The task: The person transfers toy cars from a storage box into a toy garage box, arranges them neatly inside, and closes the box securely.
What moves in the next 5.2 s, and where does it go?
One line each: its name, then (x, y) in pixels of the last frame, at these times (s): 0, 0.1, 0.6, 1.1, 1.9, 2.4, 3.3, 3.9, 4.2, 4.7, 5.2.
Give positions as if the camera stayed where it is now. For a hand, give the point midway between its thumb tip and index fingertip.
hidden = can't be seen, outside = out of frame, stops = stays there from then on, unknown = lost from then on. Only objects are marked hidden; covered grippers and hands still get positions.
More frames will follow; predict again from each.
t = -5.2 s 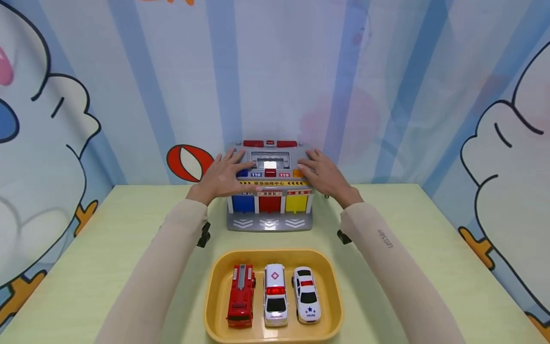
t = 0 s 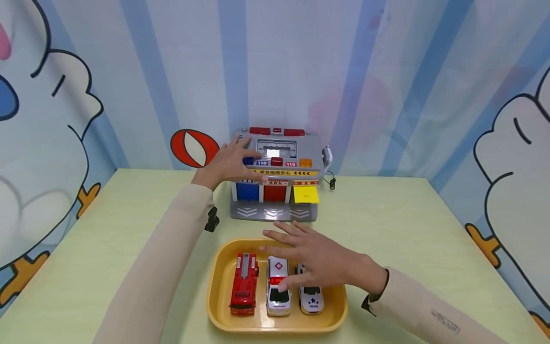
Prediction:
white toy ambulance: (278, 285) (278, 285) (278, 285) (278, 285) (278, 285) (278, 285) (278, 285) (279, 281) (282, 274) (296, 254) (309, 238)
right hand: (268, 259) (269, 264) (269, 280) (268, 292) (269, 296) (270, 297) (270, 297) (271, 293) (274, 287) (287, 268) (300, 250)

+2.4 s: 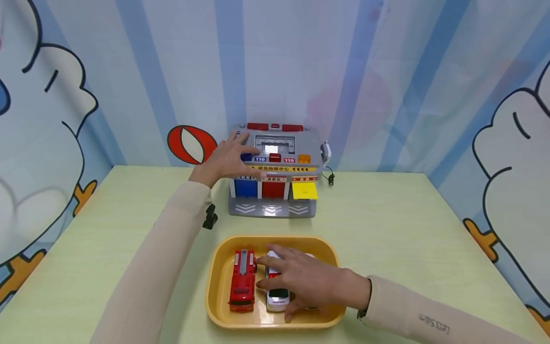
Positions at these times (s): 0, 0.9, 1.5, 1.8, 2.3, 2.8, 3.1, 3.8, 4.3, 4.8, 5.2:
white toy ambulance: (277, 282) (277, 282) (278, 278) (281, 271) (295, 251) (307, 234) (321, 224) (342, 213) (342, 212) (329, 213) (317, 215)
right hand: (269, 294) (269, 294) (270, 290) (273, 283) (286, 265) (298, 247) (309, 236) (328, 223) (327, 219) (315, 222) (302, 225)

